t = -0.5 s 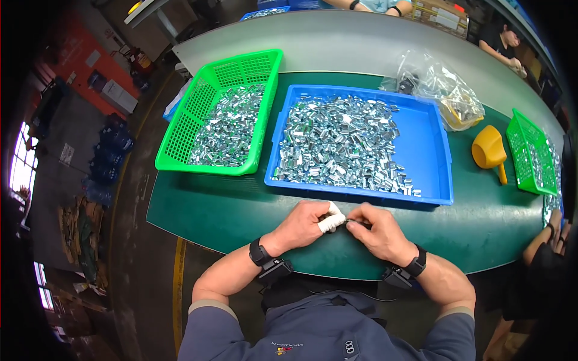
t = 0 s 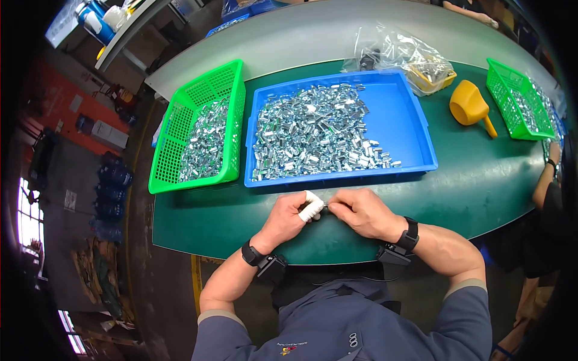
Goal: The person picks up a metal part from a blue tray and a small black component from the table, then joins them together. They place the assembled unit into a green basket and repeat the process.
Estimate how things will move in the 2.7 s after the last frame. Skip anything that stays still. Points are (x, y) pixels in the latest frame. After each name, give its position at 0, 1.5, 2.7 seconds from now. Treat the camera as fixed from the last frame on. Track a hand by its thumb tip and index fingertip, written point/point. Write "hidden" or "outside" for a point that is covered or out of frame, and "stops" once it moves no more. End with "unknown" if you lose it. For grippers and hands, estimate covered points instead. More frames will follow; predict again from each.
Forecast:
left hand: (320, 203)/(319, 208) (260, 140)/(254, 130) (314, 209)/(314, 201)

